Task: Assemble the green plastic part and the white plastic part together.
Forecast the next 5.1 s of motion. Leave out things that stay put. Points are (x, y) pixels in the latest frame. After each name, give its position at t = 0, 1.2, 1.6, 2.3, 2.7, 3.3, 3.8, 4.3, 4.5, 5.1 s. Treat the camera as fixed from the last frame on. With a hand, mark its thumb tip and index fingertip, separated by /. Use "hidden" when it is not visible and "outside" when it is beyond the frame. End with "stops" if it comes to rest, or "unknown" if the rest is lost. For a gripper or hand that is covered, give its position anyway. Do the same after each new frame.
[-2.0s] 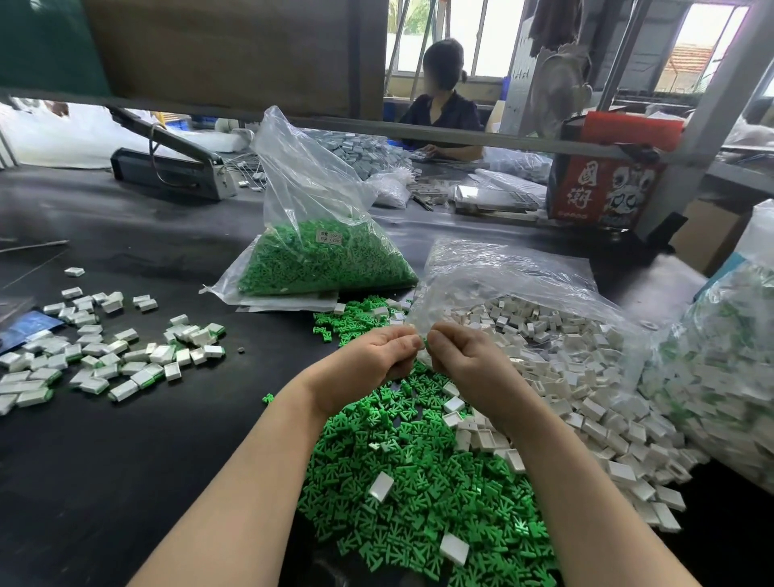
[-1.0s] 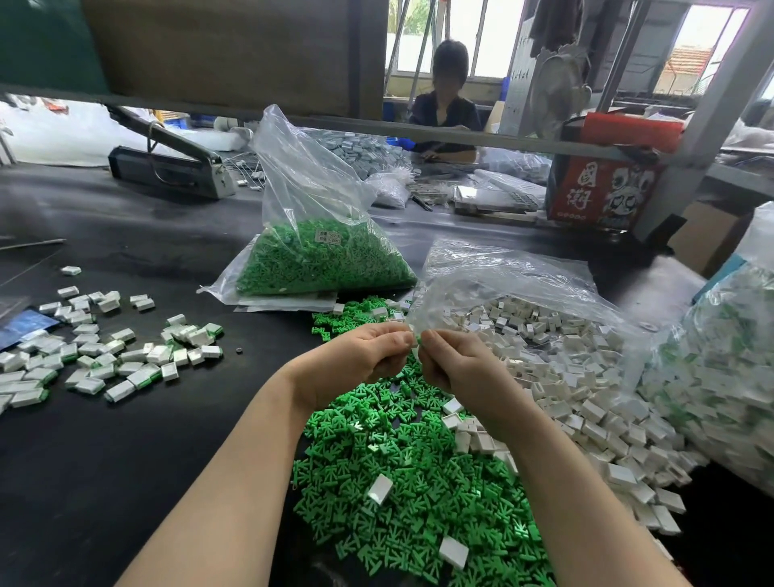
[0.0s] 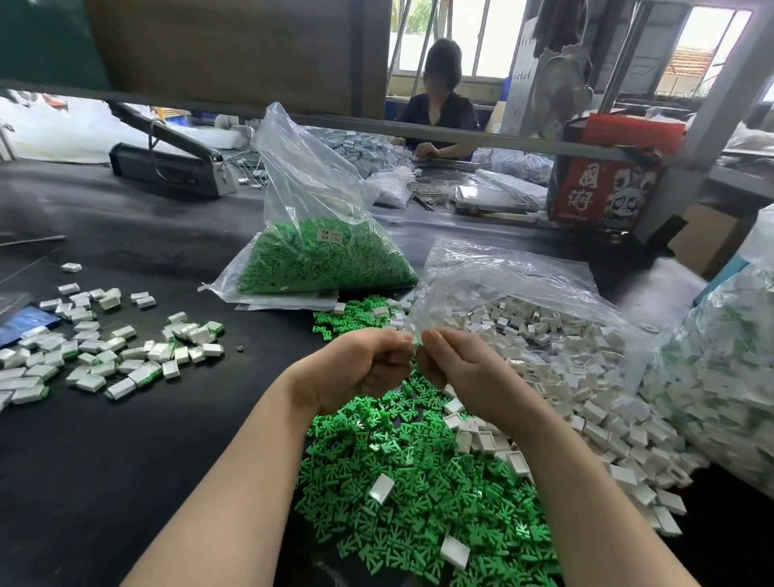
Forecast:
white plastic housing: (412, 344) (419, 329) (420, 341) (421, 341) (422, 345) (425, 337) (419, 335) (416, 312) (411, 312) (404, 314)
green plastic clip: (417, 344) (425, 328) (423, 342) hidden hidden hidden hidden hidden hidden hidden
left hand: (412, 339)/(391, 359) (416, 328)/(415, 346) (422, 340)/(416, 358) (421, 341)/(423, 356) (427, 347)/(419, 366) (428, 340)/(429, 355) (418, 336)/(428, 348) (422, 310)/(434, 332) (415, 309)/(432, 329) (405, 313)/(417, 313)
right hand: (420, 336)/(429, 370) (426, 326)/(435, 353) (423, 339)/(437, 367) (423, 339)/(433, 367) (423, 345)/(426, 372) (427, 339)/(436, 368) (419, 332)/(428, 360) (430, 314)/(424, 323) (430, 316)/(423, 324) (371, 416)/(363, 399)

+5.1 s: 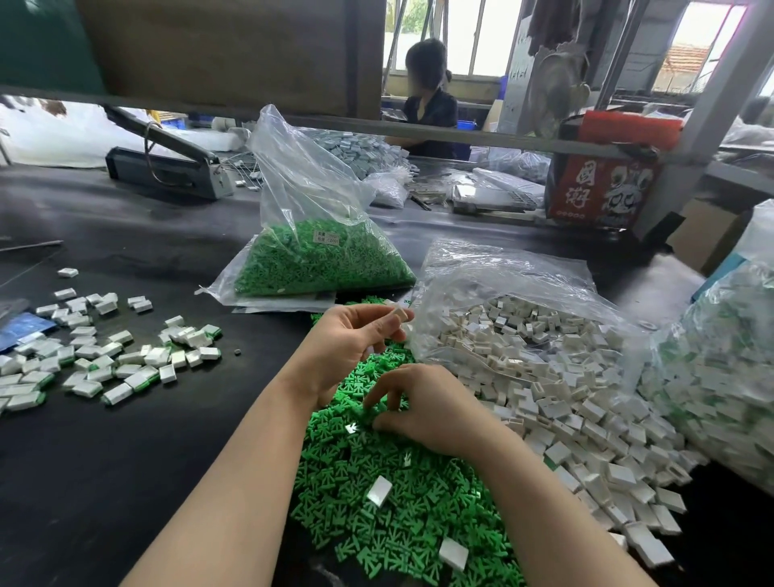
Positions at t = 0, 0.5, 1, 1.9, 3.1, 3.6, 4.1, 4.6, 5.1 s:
white plastic housing: (400, 315) (401, 307) (417, 323) (415, 349) (424, 330) stops
green plastic clip: hidden (420, 323) (424, 314) (420, 351) (429, 328) (435, 329) (428, 332) (425, 334) (430, 329)
left hand: (401, 314)/(413, 313) (401, 310)/(413, 309) (416, 324)/(426, 335) (416, 353)/(413, 371) (425, 335)/(433, 330) (423, 335)/(434, 330) (416, 336)/(430, 336) (417, 340)/(430, 339) (422, 336)/(438, 330)
right hand: (368, 418)/(361, 401) (430, 330)/(424, 328) (432, 317)/(431, 319) (416, 355)/(425, 375) (440, 319)/(410, 363) (432, 315)/(398, 322) (426, 319)/(403, 329) (424, 321)/(401, 332) (430, 310)/(397, 334)

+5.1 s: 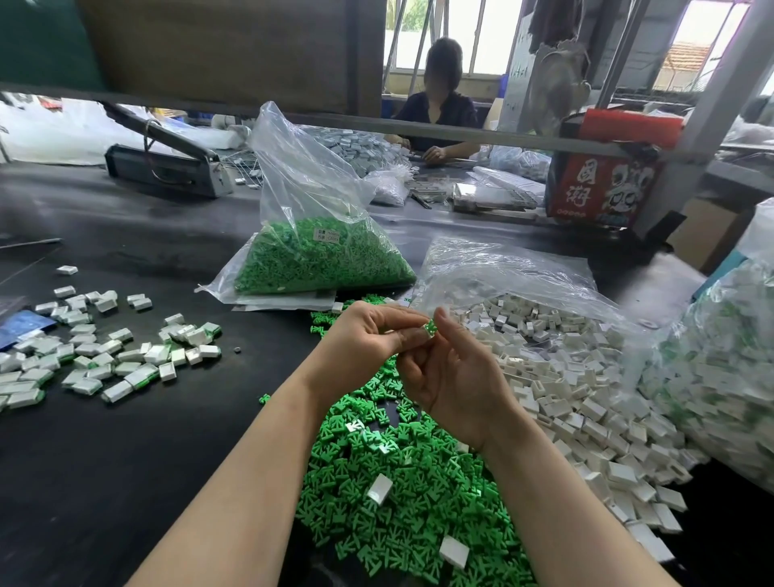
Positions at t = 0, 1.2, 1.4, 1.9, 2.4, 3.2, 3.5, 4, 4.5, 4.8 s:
white plastic housing: (427, 328) (426, 329) (425, 327) (422, 317) (432, 311) (422, 313) (425, 318) stops
green plastic clip: (431, 327) (430, 329) (429, 326) (426, 317) (435, 310) (422, 309) (425, 312) (430, 317) (431, 319) hidden
left hand: (423, 334)/(439, 328) (421, 335)/(440, 320) (422, 336)/(440, 323) (422, 322)/(435, 318) (431, 315)/(442, 304) (421, 318)/(432, 298) (423, 324)/(436, 311) (427, 324)/(441, 312) (427, 325)/(439, 316) (428, 327)/(439, 321)
right hand: (432, 308)/(398, 332) (429, 318)/(398, 315) (426, 319)/(398, 324) (437, 304)/(399, 327) (440, 305)/(412, 319) (427, 320)/(421, 310) (428, 323)/(416, 322) (431, 325)/(419, 328) (433, 324)/(417, 330) (429, 326)/(410, 337)

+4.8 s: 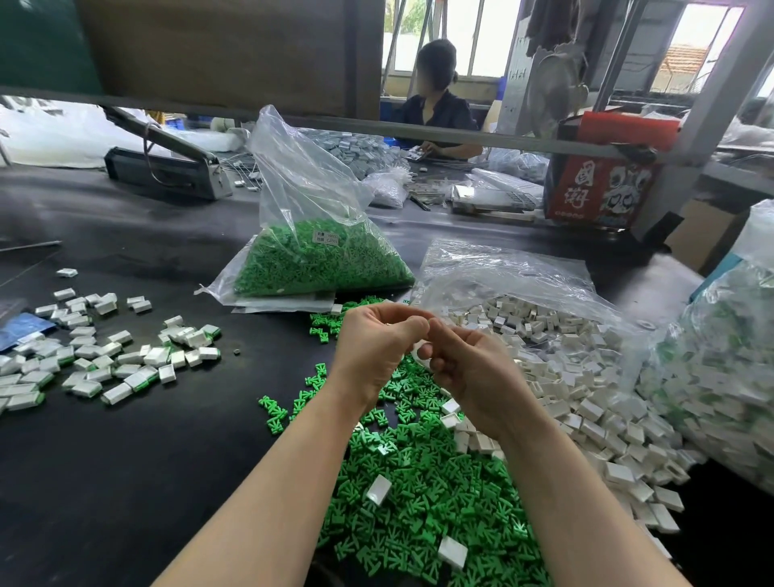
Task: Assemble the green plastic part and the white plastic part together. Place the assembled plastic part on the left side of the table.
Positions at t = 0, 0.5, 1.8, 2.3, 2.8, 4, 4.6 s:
white plastic housing: (428, 322) hidden hidden (434, 317) (416, 309) (223, 354) (223, 354)
green plastic clip: hidden hidden hidden (436, 315) (422, 312) (226, 359) (226, 359)
left hand: (426, 328)/(437, 322) (429, 333)/(437, 328) (424, 336)/(432, 327) (428, 317)/(434, 304) (415, 316)/(418, 297) (373, 348)/(373, 349) (411, 389)/(411, 381)
right hand: (427, 327)/(408, 339) (421, 324)/(398, 331) (419, 329)/(402, 330) (437, 319)/(415, 329) (431, 327)/(414, 342) (403, 389)/(403, 379) (442, 346)/(446, 344)

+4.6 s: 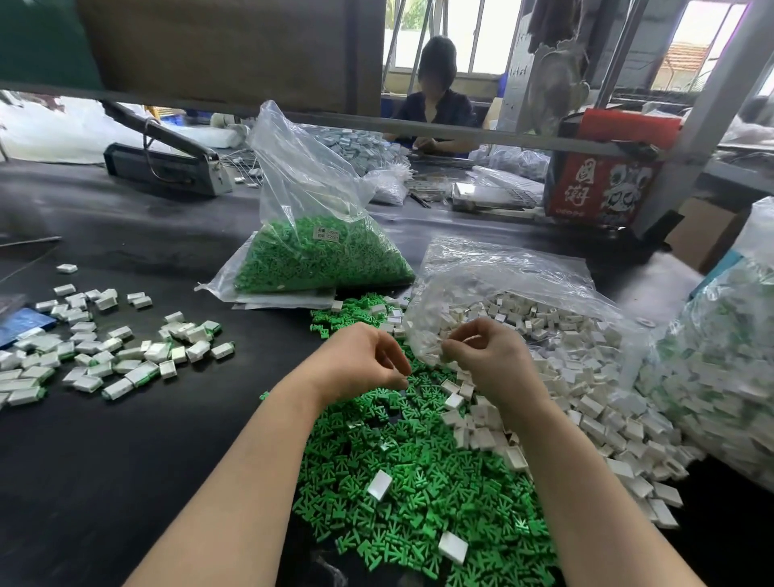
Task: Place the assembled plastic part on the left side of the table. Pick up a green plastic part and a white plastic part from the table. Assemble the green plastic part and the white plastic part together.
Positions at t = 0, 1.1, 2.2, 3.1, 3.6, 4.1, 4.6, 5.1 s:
white plastic housing: hidden (429, 328) (428, 323) (413, 307) (413, 308) (427, 321) stops
green plastic clip: hidden (451, 313) (440, 311) (435, 301) (439, 306) (442, 312) (433, 318) (436, 320)
left hand: (412, 385)/(411, 377) (442, 345)/(427, 313) (454, 335)/(432, 324) (427, 308)/(430, 315) (420, 307)/(427, 280) (432, 324)/(434, 351) (434, 325)/(431, 351) (427, 323)/(430, 353)
right hand: (443, 343)/(446, 341) (454, 317)/(457, 308) (446, 314)/(450, 303) (461, 308)/(452, 299) (463, 310)/(462, 304) (447, 313)/(448, 301) (436, 320)/(432, 308) (436, 317)/(438, 302)

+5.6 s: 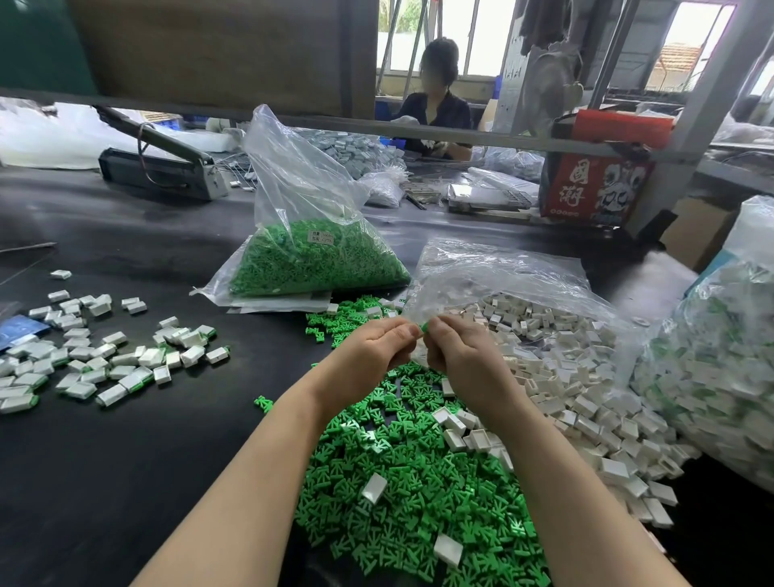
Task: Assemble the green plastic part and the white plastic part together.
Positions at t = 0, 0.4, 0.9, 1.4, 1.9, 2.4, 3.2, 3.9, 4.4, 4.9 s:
left hand: (418, 327)/(417, 350) (426, 334)/(413, 355) (429, 346)/(433, 368) (422, 327)/(421, 351) (419, 331)/(438, 349) (415, 330)/(427, 347) (416, 330)/(407, 353) (422, 338)/(437, 353) (424, 341)/(443, 354) (419, 346)/(440, 358)
right hand: (430, 320)/(436, 351) (429, 330)/(446, 356) (426, 342)/(443, 367) (419, 334)/(418, 354) (411, 340)/(419, 351) (409, 342)/(419, 350) (425, 317)/(438, 358) (426, 324)/(424, 371) (422, 328)/(408, 375) (418, 333)/(413, 381)

